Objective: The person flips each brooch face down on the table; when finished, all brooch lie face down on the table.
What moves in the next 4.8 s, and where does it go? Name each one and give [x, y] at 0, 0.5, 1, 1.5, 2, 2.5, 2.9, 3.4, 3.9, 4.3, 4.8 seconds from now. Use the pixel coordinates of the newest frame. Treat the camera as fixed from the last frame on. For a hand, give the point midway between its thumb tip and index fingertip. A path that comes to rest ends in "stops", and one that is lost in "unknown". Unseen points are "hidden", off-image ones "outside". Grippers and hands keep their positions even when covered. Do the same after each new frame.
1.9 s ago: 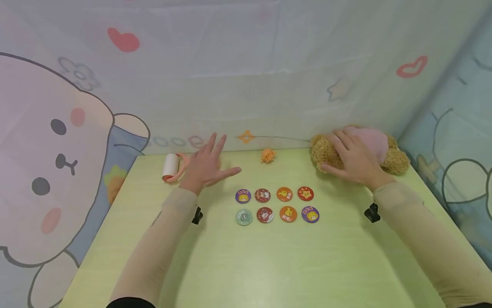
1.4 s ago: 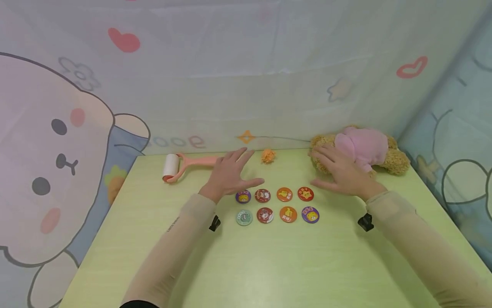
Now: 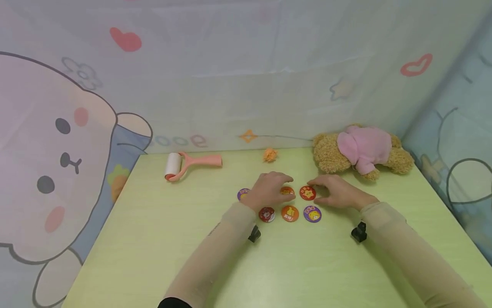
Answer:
left hand: [289, 186] [293, 189] [297, 192] [299, 191] [299, 192] [298, 193] [299, 193] [299, 191] [300, 189] stops

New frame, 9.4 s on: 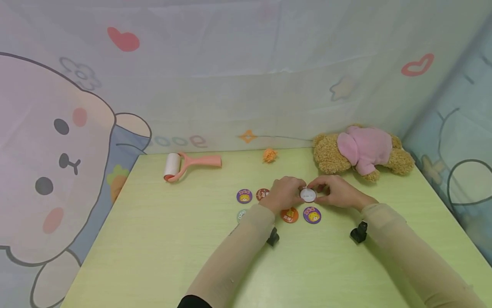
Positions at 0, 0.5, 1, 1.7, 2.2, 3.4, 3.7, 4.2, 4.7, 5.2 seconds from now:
left hand: [300, 192] [300, 191] [293, 181] [281, 183] [278, 189] stops
right hand: [305, 193] [305, 193] [304, 191] [293, 187] [287, 189] stops

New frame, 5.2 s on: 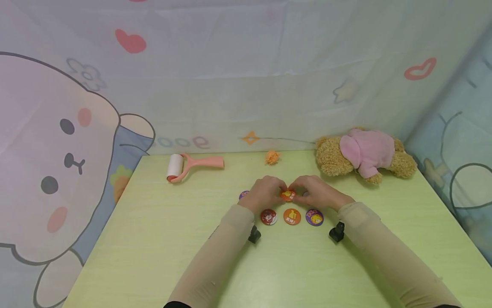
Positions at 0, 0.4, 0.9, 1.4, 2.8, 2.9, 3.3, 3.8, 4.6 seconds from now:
right hand: [286, 192] [286, 190] [286, 188] [286, 188] [289, 185] stops

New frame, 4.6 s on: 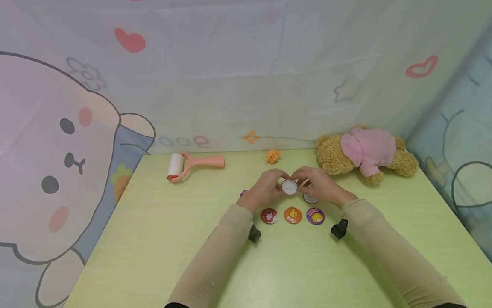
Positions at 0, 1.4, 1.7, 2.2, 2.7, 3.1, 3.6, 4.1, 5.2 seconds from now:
left hand: [284, 184] [284, 189] [283, 192] [284, 193] [283, 193] [284, 193] [284, 193] [279, 191] [261, 191]
right hand: [288, 183] [287, 188] [287, 189] [287, 189] [290, 188] [296, 190] [297, 190] [289, 189] [270, 189]

